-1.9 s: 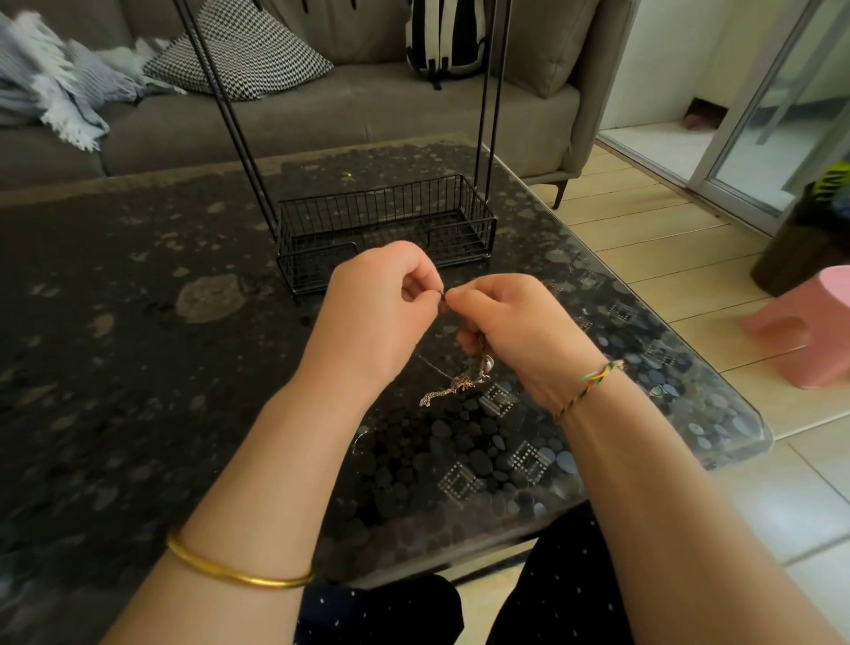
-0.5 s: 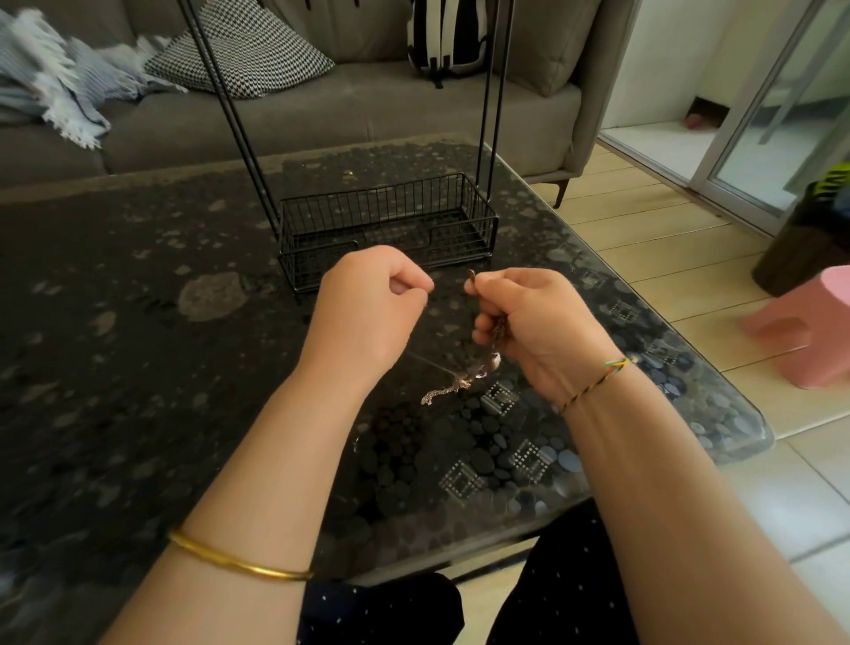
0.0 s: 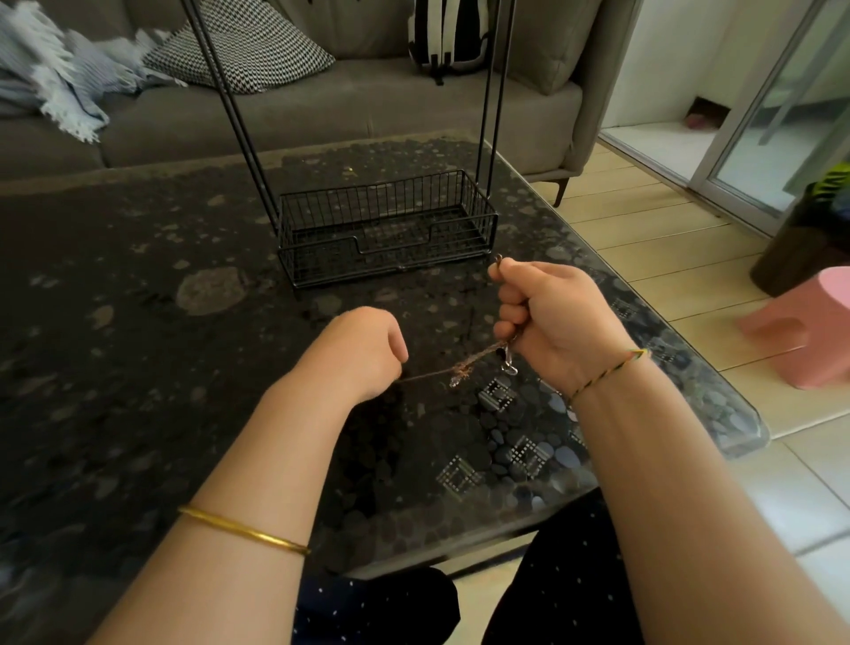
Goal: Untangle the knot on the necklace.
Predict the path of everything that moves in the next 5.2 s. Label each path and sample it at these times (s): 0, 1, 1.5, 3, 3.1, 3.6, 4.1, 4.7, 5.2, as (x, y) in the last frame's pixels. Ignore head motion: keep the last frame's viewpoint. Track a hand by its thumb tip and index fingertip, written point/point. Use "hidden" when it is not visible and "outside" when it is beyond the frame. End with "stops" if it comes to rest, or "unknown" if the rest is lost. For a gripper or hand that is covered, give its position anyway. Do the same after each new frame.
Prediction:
thin chain necklace with pendant: (467, 364) (475, 344) (454, 356) (440, 347) (432, 317) (452, 354) (471, 348) (466, 341) (439, 357)
left hand: (391, 363)/(413, 356) (455, 351)/(468, 349) (434, 300)/(453, 306) (410, 291)/(428, 267) (412, 286)/(431, 265) (428, 296)/(454, 270) (426, 306)/(445, 267) (416, 285)/(431, 264) (413, 279)/(431, 258)
right hand: (498, 262)/(486, 277) (515, 246)/(508, 251) (486, 291)/(472, 288) (455, 308)/(453, 325) (439, 317)/(436, 332) (444, 302)/(437, 306) (466, 289)/(457, 292) (461, 306)/(461, 294) (439, 315)/(431, 310)

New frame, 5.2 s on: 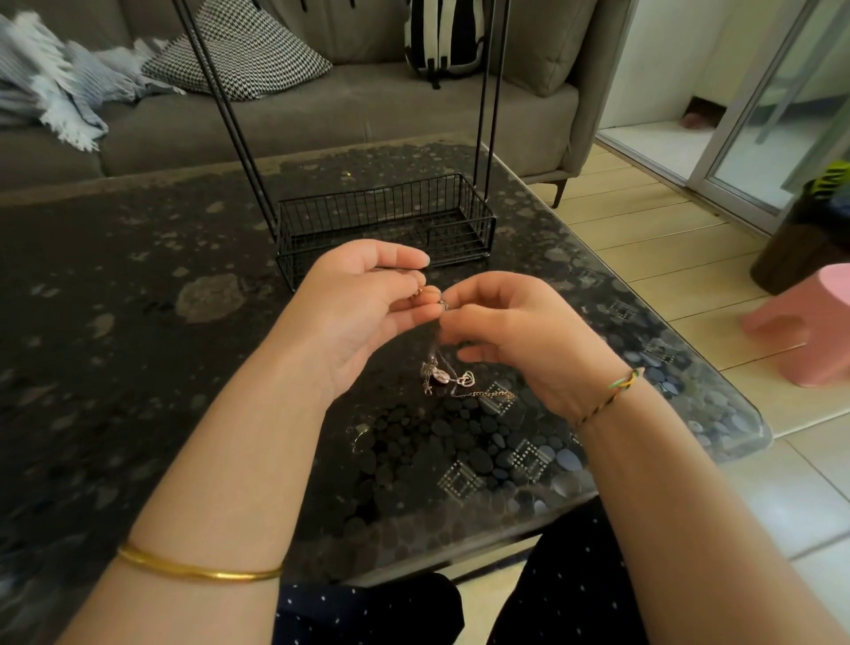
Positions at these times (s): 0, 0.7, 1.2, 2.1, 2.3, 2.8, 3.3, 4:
thin chain necklace with pendant: (438, 362) (445, 352) (446, 347) (421, 356) (413, 316) (380, 317) (387, 332) (418, 348)
left hand: (411, 284)/(429, 263) (421, 289)/(449, 287) (418, 277)/(432, 277) (409, 266)/(426, 269) (397, 255)/(414, 259) (348, 249)/(366, 251) (375, 280)/(393, 287) (418, 286)/(429, 289)
right hand: (437, 320)/(429, 314) (464, 285)/(458, 289) (461, 288)/(456, 296) (463, 295)/(456, 292) (437, 352)/(411, 328) (445, 341)/(436, 356) (515, 268)/(502, 271) (460, 281)/(465, 284)

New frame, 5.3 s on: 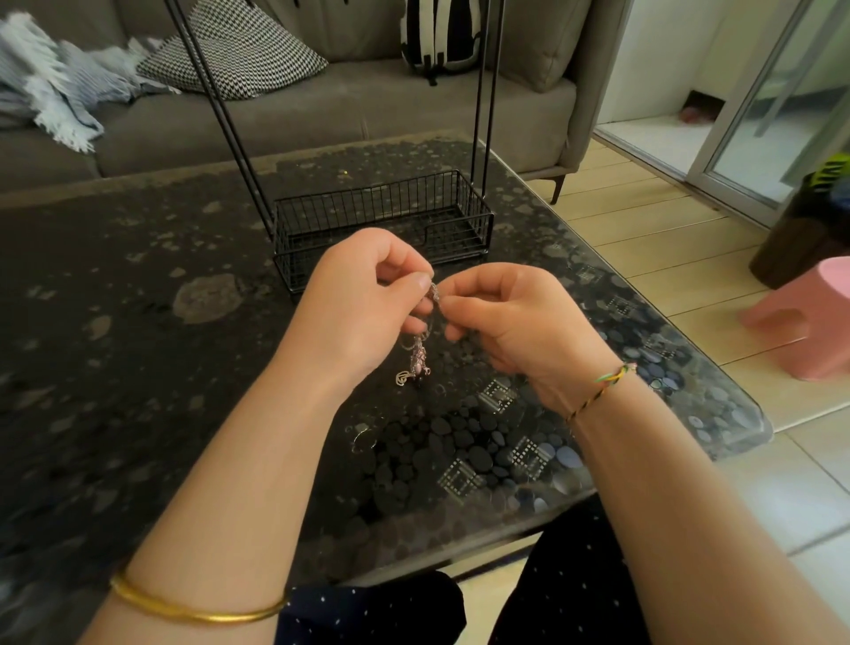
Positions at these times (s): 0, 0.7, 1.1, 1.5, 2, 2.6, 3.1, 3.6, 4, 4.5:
thin chain necklace with pendant: (420, 346) (422, 340) (437, 341) (440, 344) (437, 340) (421, 342) (420, 342) (432, 330) (459, 329) (429, 332)
left hand: (418, 273)/(433, 270) (416, 269)/(431, 264) (447, 282)/(454, 285) (436, 291)/(443, 296) (414, 284)/(425, 282) (416, 268)/(430, 270) (420, 268)/(431, 266) (382, 266)/(401, 272) (396, 273)/(418, 285) (397, 274)/(413, 271)
right hand: (439, 304)/(433, 306) (441, 293)/(436, 299) (457, 287)/(452, 283) (449, 296)/(449, 294) (461, 291)/(457, 295) (477, 286)/(455, 279) (451, 289)/(447, 303) (510, 268)/(499, 278) (538, 264)/(520, 274) (504, 271)/(500, 270)

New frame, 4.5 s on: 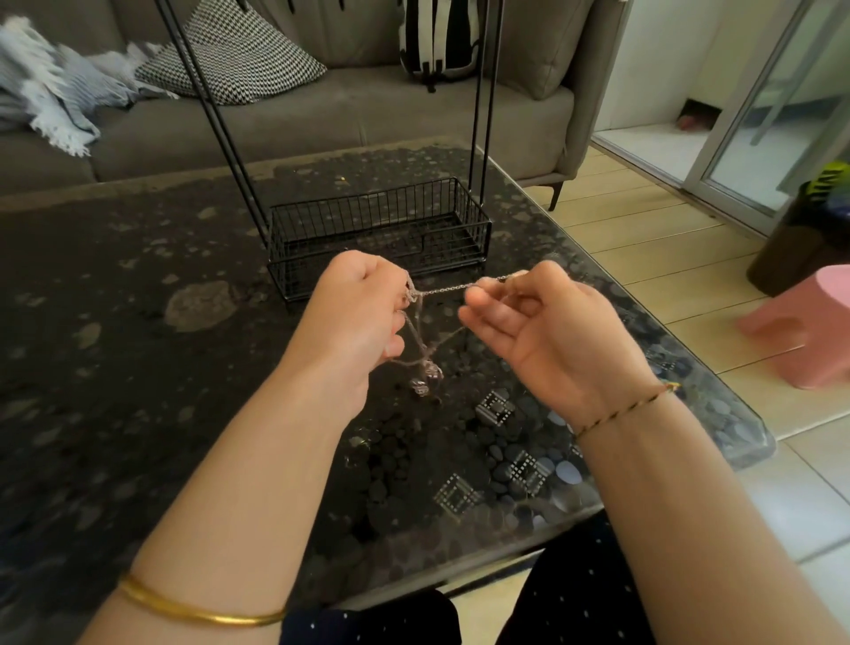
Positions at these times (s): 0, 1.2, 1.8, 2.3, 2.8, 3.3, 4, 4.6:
thin chain necklace with pendant: (425, 343) (421, 360) (419, 370) (420, 375) (424, 369) (417, 362) stops
left hand: (393, 284)/(409, 282) (387, 278)/(413, 272) (424, 285)/(430, 294) (426, 298)/(436, 311) (442, 305)/(449, 305) (412, 280)/(429, 283) (412, 277)/(428, 274) (414, 266)/(427, 266)
right hand: (503, 282)/(498, 280) (459, 310)/(472, 325) (457, 295)/(458, 316) (434, 299)/(442, 309) (460, 276)/(451, 312) (450, 305)/(453, 312) (447, 309)/(451, 313) (459, 303)/(430, 313)

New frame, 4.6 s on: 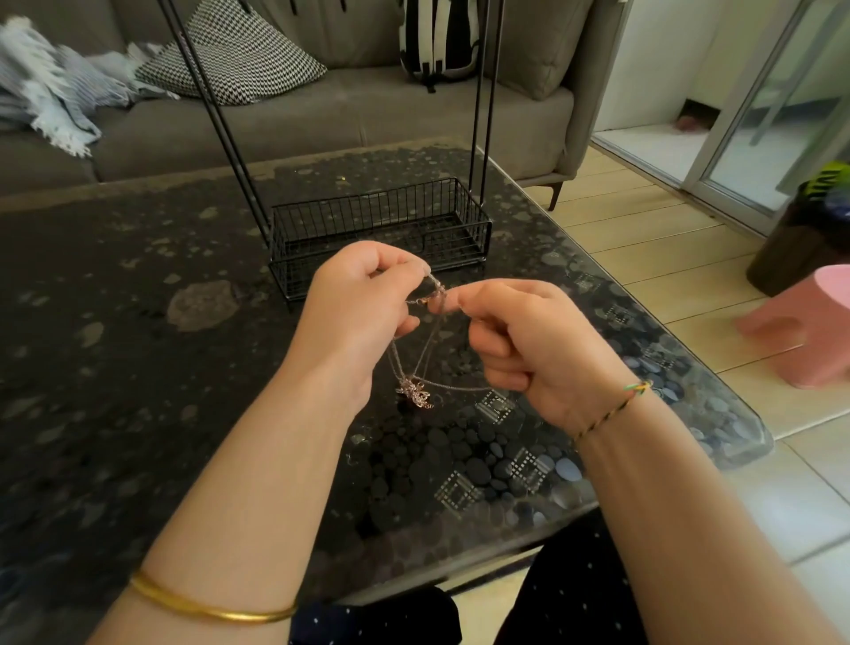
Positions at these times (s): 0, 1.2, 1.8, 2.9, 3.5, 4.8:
thin chain necklace with pendant: (420, 362) (415, 368) (416, 373) (426, 358) (431, 359) (436, 367)
left hand: (415, 266)/(428, 265) (406, 265)/(420, 265) (420, 253)/(422, 273) (416, 299)/(419, 319) (397, 287)/(409, 287) (419, 308)/(426, 326)
right hand: (459, 302)/(431, 312) (452, 301)/(439, 300) (437, 298)/(419, 326) (495, 273)/(487, 283) (485, 285)/(480, 290) (512, 257)/(503, 264)

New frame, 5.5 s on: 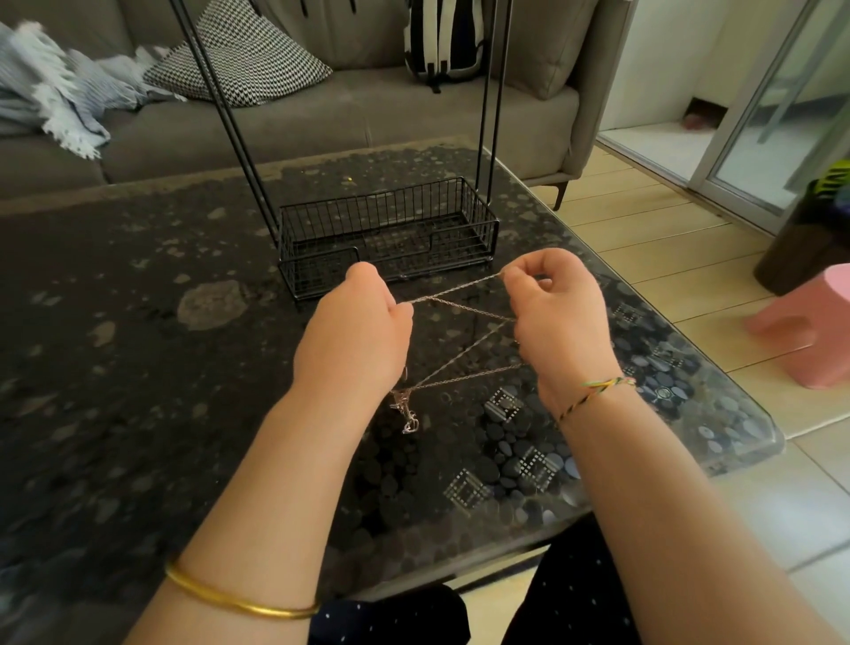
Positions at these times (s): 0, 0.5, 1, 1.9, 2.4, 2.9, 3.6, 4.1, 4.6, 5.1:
thin chain necklace with pendant: (436, 362) (424, 369) (420, 371) (419, 374) stops
left hand: (405, 293)/(393, 300) (417, 300)/(422, 298) (418, 284)/(423, 277) (430, 292)/(442, 292) (423, 306)/(437, 296) (422, 332)/(440, 299) (418, 302)/(430, 292) (423, 304)/(428, 286) (409, 296)/(431, 285) (411, 306)/(433, 289)
right hand: (514, 262)/(503, 271) (501, 284)/(490, 290) (473, 298)/(447, 294) (457, 290)/(449, 292) (461, 281)/(449, 288) (472, 276)/(459, 281) (476, 306)/(459, 301) (432, 295)/(430, 315) (428, 303)/(427, 325) (438, 311)/(444, 337)

